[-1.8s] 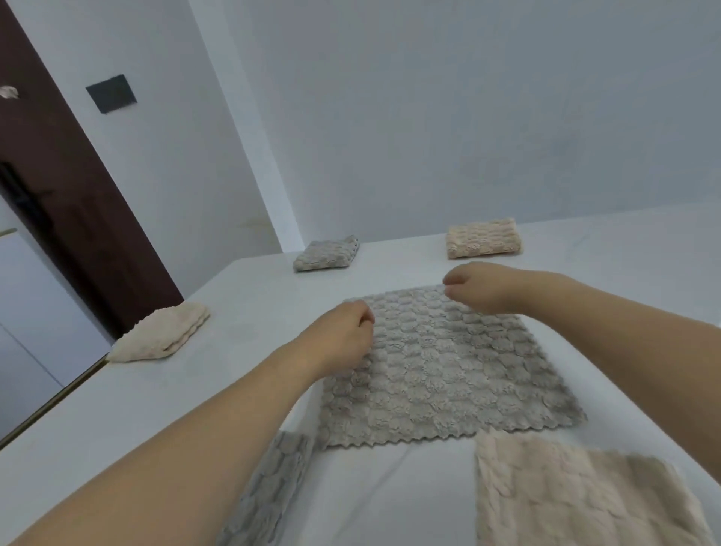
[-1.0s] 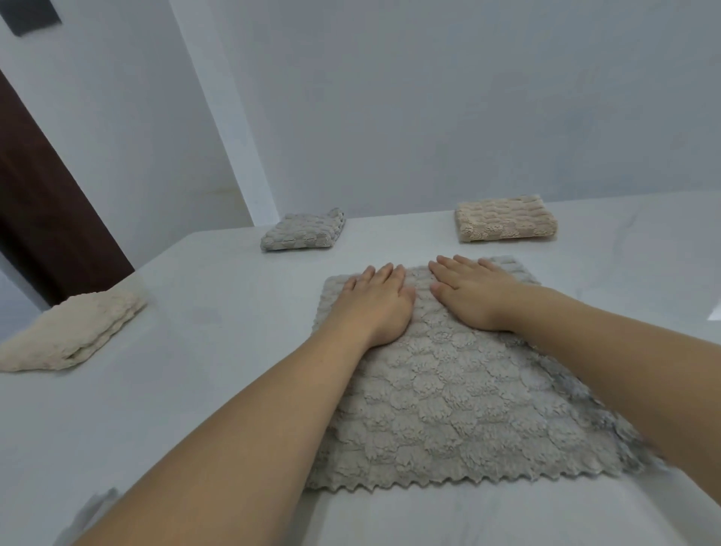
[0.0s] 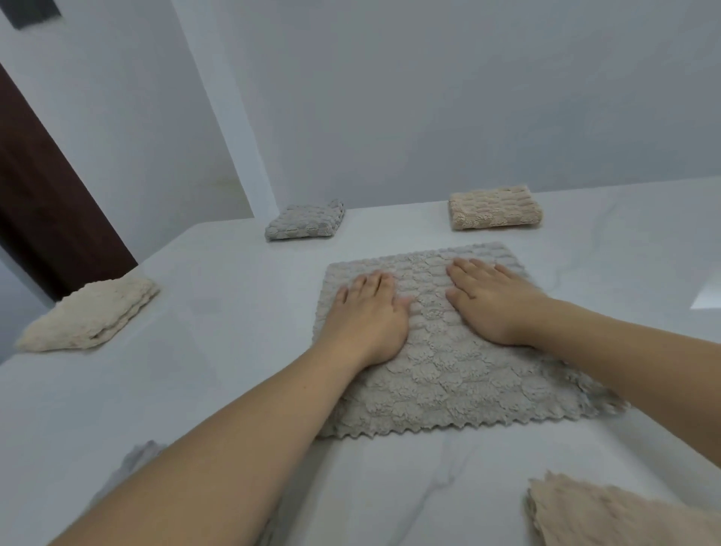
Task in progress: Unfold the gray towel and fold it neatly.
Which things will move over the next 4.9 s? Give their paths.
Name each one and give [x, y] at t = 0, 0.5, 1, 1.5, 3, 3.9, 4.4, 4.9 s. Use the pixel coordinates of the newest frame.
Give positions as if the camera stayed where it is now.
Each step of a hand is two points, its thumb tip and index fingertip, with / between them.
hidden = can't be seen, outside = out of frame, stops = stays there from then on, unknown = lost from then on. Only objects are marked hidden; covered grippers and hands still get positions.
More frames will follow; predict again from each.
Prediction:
left hand: [403, 294]/[387, 268] [396, 301]/[375, 271] [382, 334]/[367, 300] [409, 411]/[403, 382] [354, 280]/[344, 264] [400, 298]/[381, 266] [395, 400]/[382, 368] [368, 259]/[358, 289]
right hand: [448, 285]/[447, 259] [470, 283]/[473, 251] [500, 322]/[492, 286] [480, 404]/[487, 366] [480, 268]/[480, 244] [457, 312]/[462, 273] [498, 355]/[505, 318] [460, 266]/[458, 271]

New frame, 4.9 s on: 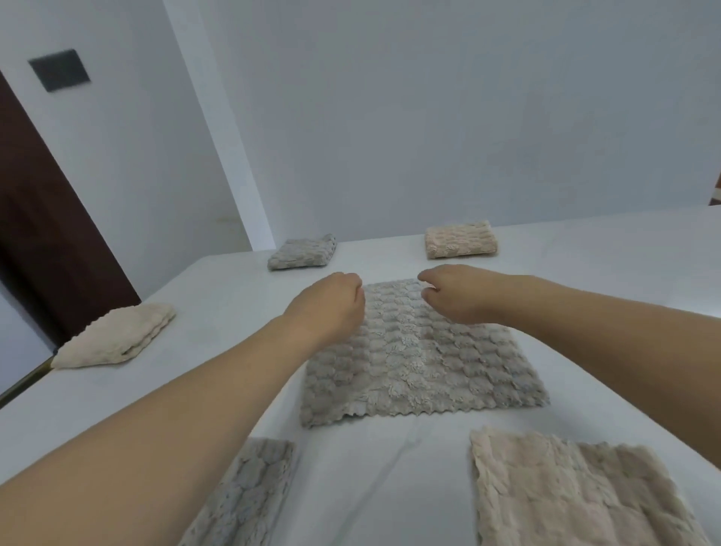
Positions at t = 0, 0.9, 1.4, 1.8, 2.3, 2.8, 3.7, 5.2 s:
gray textured towel: [411, 349] [410, 347] [405, 342] [412, 339] [426, 337] [418, 323] [420, 330] [423, 321]
left hand: [356, 282]/[349, 305] [390, 325]/[380, 301] [361, 375]/[348, 338] [344, 391]/[349, 388] [337, 306]/[337, 317] [341, 303]/[338, 306] [346, 299]/[347, 310] [412, 312]/[403, 289]
right hand: [426, 285]/[426, 290] [413, 321]/[413, 295] [438, 372]/[435, 336] [495, 406]/[473, 377] [487, 301]/[500, 311] [455, 283]/[466, 286] [462, 276]/[459, 279] [444, 292]/[444, 274]

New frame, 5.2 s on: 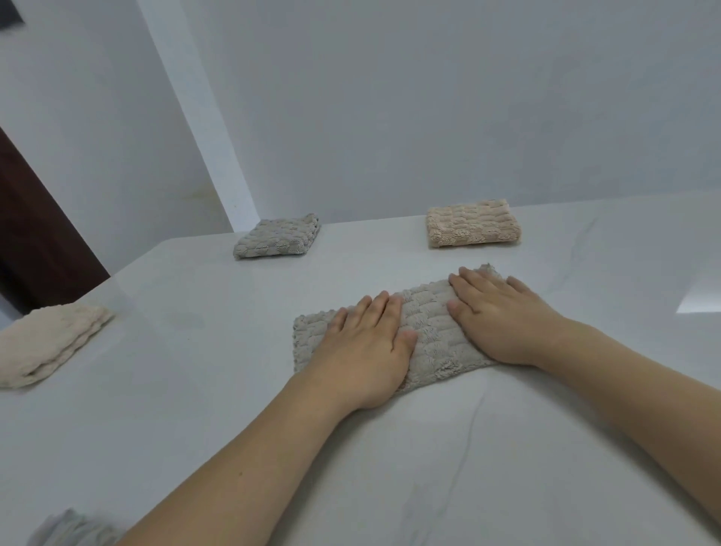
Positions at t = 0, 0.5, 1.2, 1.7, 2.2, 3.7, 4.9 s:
gray textured towel: [422, 334] [419, 333] [416, 335] [435, 377] [435, 375] [422, 341] [432, 358]
left hand: [408, 326]/[397, 291] [410, 326]/[398, 291] [384, 353]/[381, 354] [413, 370]/[445, 368] [426, 437]/[426, 368] [405, 293]/[391, 294] [395, 305]/[386, 296]
right hand: [452, 296]/[452, 269] [427, 302]/[424, 274] [441, 301]/[459, 288] [430, 299]/[420, 279] [450, 295]/[442, 269] [426, 285]/[434, 305] [434, 281]/[461, 312]

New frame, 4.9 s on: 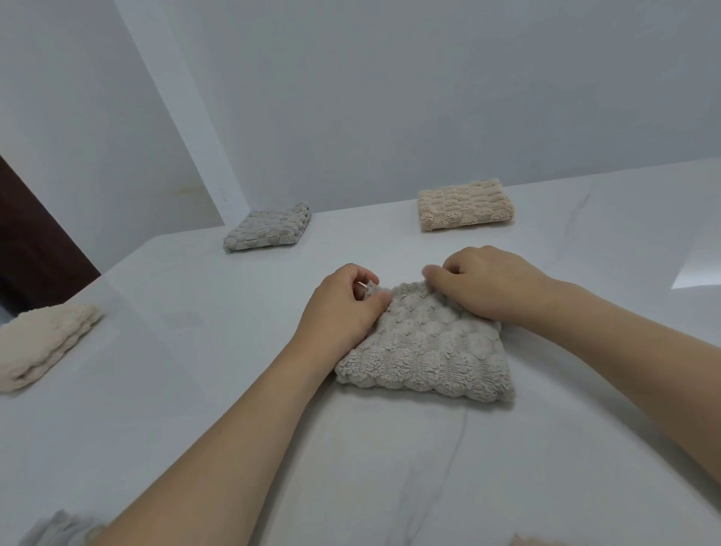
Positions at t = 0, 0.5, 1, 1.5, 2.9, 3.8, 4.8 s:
gray textured towel: [428, 341] [430, 340] [437, 313] [437, 310] [427, 296] [434, 302] [441, 307]
left hand: [389, 290]/[380, 281] [375, 293]/[376, 284] [397, 298]/[395, 305] [399, 293]/[400, 298] [473, 337]/[443, 303] [459, 342]/[456, 340] [431, 231]/[390, 266]
right hand: [427, 264]/[455, 294] [413, 281]/[453, 294] [439, 260]/[468, 276] [443, 258]/[471, 278] [444, 252]/[476, 276] [445, 250]/[475, 274] [444, 239]/[467, 258]

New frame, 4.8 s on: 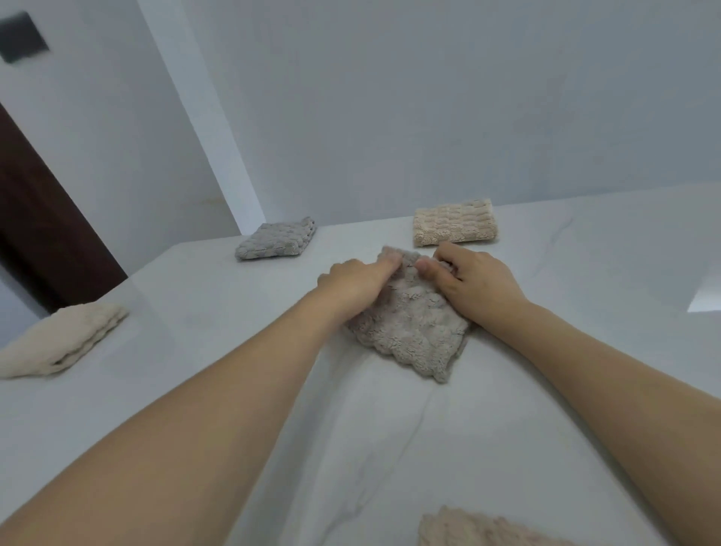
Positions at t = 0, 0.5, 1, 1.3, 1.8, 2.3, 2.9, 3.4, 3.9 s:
gray textured towel: [410, 315] [400, 296] [409, 320] [471, 314] [564, 349] [713, 362] outside outside outside
left hand: [408, 248]/[377, 278] [361, 253]/[353, 276] [364, 257]/[360, 279] [421, 213]/[417, 239] [563, 236]/[559, 266] outside outside outside outside
right hand: [420, 255]/[443, 273] [432, 227]/[429, 252] [445, 250]/[449, 241] [520, 206]/[514, 207] [681, 214]/[655, 208] outside outside outside outside

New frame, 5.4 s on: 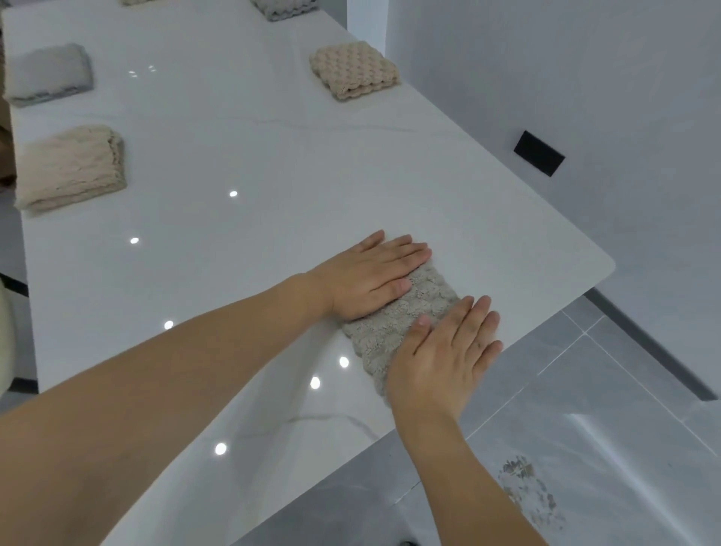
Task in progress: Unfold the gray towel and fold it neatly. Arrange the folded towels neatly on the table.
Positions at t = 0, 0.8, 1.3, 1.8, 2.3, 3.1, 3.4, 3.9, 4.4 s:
left hand: [407, 278]/[426, 247] outside unknown
right hand: [435, 318]/[477, 299] outside unknown

